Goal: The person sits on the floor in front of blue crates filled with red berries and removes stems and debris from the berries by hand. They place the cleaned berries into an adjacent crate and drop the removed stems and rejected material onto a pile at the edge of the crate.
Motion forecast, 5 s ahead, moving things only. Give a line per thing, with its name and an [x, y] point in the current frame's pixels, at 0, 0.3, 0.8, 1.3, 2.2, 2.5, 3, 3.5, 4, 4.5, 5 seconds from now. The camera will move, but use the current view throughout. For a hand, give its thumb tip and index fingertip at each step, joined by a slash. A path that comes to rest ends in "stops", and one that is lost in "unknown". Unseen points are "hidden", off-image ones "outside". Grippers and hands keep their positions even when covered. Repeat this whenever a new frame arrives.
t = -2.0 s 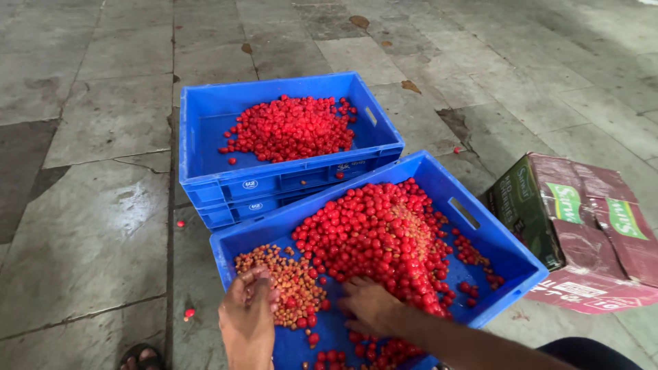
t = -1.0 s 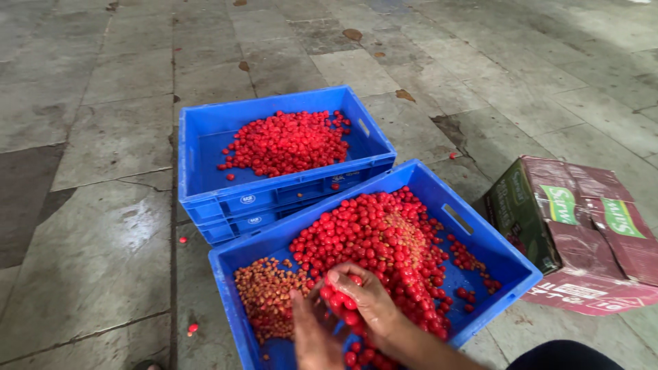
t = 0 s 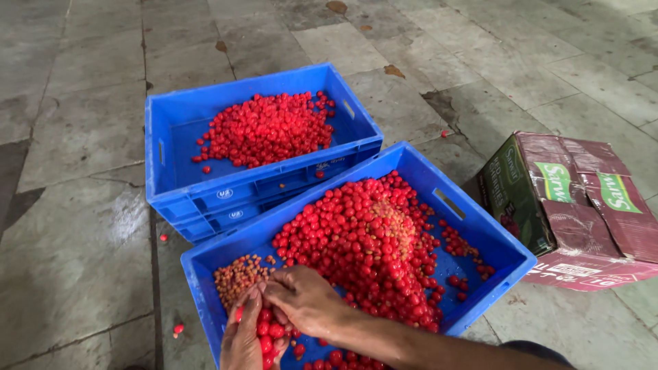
handful of red cherries: [269, 331] [281, 309] [267, 305] [265, 297] [247, 304] [251, 299] [250, 303] [252, 304] [250, 306] stops
left hand: [253, 295]/[262, 286] [275, 283]/[273, 273] [251, 282]/[260, 277] [254, 273]/[261, 271] [242, 281]/[242, 275] [240, 278]/[248, 273] [247, 279]/[248, 274] [243, 278]/[250, 278] stops
right hand: [264, 286]/[268, 308] [266, 270]/[274, 285] [265, 267]/[264, 278] [260, 264]/[256, 269] [249, 276]/[255, 287] [251, 273]/[257, 282] [248, 270]/[255, 287] [247, 274]/[251, 280] [246, 283]/[249, 286] [244, 269]/[251, 292] [251, 273]/[247, 278]

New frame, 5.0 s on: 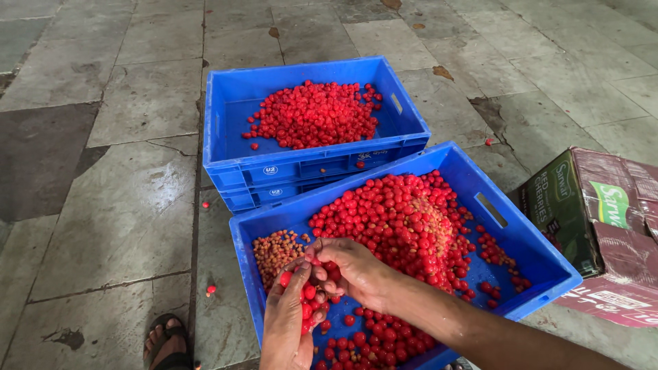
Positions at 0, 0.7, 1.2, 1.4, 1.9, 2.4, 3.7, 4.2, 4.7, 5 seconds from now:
handful of red cherries: [307, 304] [317, 304] [302, 296] [298, 292] [303, 307] [288, 302] [277, 312] [270, 311] [277, 317] [276, 320]
handful of pitted red cherries: [332, 272] [333, 267] [331, 274] [331, 277] [329, 284] [321, 281] [300, 288] [298, 276] [298, 287] [298, 289]
left hand: [305, 263]/[312, 265] [315, 260]/[322, 269] [296, 263]/[296, 252] [292, 263]/[293, 256] [298, 271]/[303, 266] [283, 270]/[285, 264] [274, 278]/[278, 273] [261, 280]/[271, 274] [270, 277]/[279, 288] [273, 283]/[280, 285]
right hand: [319, 255]/[314, 261] [320, 244]/[311, 250] [298, 262]/[300, 265] [304, 257]/[303, 263] [308, 255]/[312, 287] [298, 264]/[297, 275] [291, 267]/[286, 284] [288, 277]/[288, 265] [280, 272]/[276, 278] [286, 271]/[281, 279]

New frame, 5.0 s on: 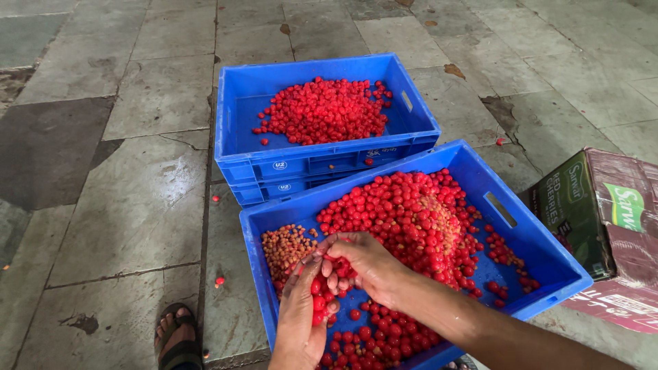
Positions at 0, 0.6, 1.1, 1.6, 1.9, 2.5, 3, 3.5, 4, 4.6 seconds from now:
handful of red cherries: [319, 300] [309, 300] [313, 293] [312, 290] [315, 289] [305, 284] [318, 285] [304, 276] [311, 279] [308, 273]
handful of pitted red cherries: [341, 268] [340, 269] [338, 270] [342, 277] [342, 276] [341, 273] [341, 266] [340, 260] [335, 261] [332, 254]
left hand: [315, 261]/[322, 263] [296, 255]/[323, 246] [311, 257]/[318, 249] [318, 257]/[322, 253] [323, 256]/[325, 255] [295, 248]/[308, 232] [313, 249]/[322, 251] [298, 248]/[310, 235] [308, 246]/[317, 248] [306, 245]/[310, 242]
right hand: [329, 248]/[322, 257] [316, 261]/[318, 273] [320, 242]/[335, 280] [327, 260]/[335, 283] [321, 263]/[338, 281] [315, 248]/[320, 266] [320, 237]/[322, 265] [315, 236]/[323, 252] [317, 239]/[315, 254] [317, 235]/[318, 249]

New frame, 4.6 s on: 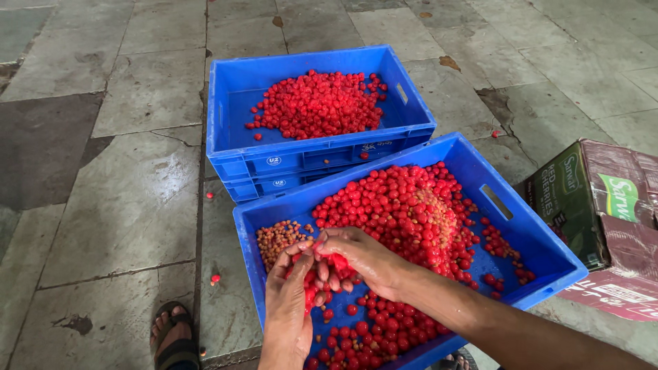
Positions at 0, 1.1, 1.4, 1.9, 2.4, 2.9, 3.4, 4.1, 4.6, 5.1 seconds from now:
left hand: [306, 253]/[311, 250] [290, 250]/[305, 245] [306, 252]/[314, 252] [307, 255]/[317, 245] [297, 254]/[312, 238] [299, 258]/[300, 245] [311, 248]/[321, 257] [314, 251]/[321, 264] [297, 246]/[313, 238] [301, 253]/[313, 254]
right hand: [321, 242]/[321, 260] [309, 247]/[316, 262] [310, 244]/[316, 272] [320, 242]/[327, 274] [312, 241]/[324, 262] [311, 249]/[314, 261] [317, 235]/[324, 266] [319, 241]/[313, 253] [313, 256]/[307, 261] [311, 247]/[315, 267]

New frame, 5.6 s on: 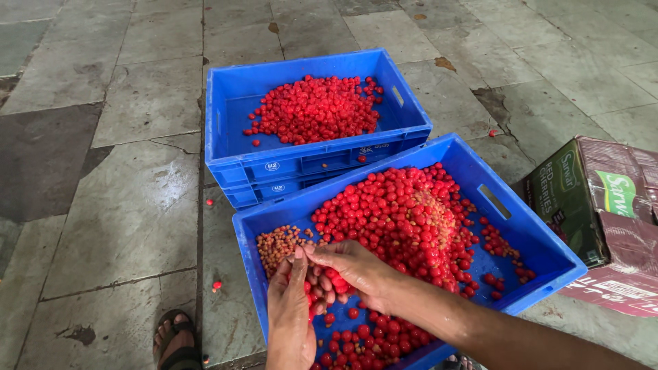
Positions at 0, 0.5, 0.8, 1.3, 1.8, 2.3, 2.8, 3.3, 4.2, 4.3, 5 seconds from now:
handful of red cherries: [308, 295] [292, 287] [295, 289] [300, 290] [307, 288] [296, 287] [301, 291] [297, 299] [297, 296] [294, 296] [290, 295]
handful of pitted red cherries: [337, 281] [333, 273] [328, 279] [326, 276] [330, 275] [333, 276] [330, 278] [324, 290] [324, 281] stops
left hand: [298, 253]/[311, 267] [280, 263]/[292, 247] [293, 259]/[298, 252] [297, 255]/[306, 265] [304, 255]/[311, 257] [293, 270]/[295, 242] [298, 261]/[306, 263] [299, 264]/[306, 265] [295, 264]/[305, 263] [294, 266]/[302, 260] [284, 268]/[295, 253]
right hand: [310, 247]/[314, 277] [307, 246]/[313, 258] [303, 255]/[307, 270] [304, 252]/[306, 264] [307, 244]/[311, 265] [305, 254]/[307, 264] [304, 251]/[307, 270] [300, 273]/[311, 294] [301, 257]/[302, 275] [304, 263]/[306, 283] [305, 273]/[303, 270]

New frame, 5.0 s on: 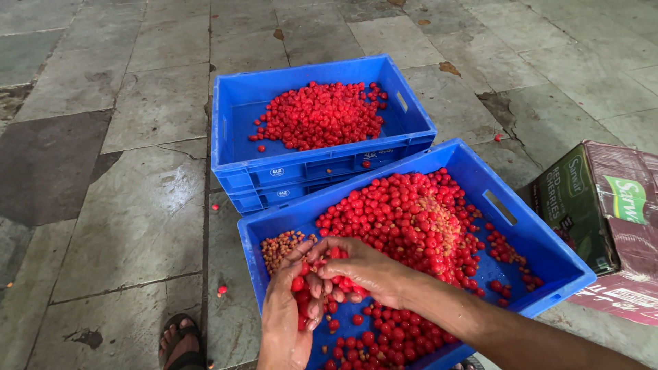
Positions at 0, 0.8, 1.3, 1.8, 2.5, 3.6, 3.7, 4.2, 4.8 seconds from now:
handful of red cherries: [302, 298] [304, 293] [305, 295] [317, 312] hidden [300, 302] [292, 299] [295, 299] hidden
handful of pitted red cherries: [347, 284] [342, 278] [342, 281] [334, 273] [333, 277] [299, 136] [288, 167] hidden hidden
left hand: [295, 264]/[308, 247] [311, 263]/[316, 265] [293, 267]/[308, 254] [313, 266]/[329, 267] [303, 272]/[315, 276] [289, 278]/[296, 271] [283, 276]/[291, 268] [290, 280]/[297, 265] [292, 286]/[303, 279]
right hand: [321, 270]/[319, 267] [321, 250]/[321, 276] [313, 255]/[315, 267] [316, 286]/[310, 281] [316, 264]/[318, 281] [265, 125]/[276, 90] [287, 122]/[301, 106] [291, 301]/[288, 296] [297, 283]/[288, 296]

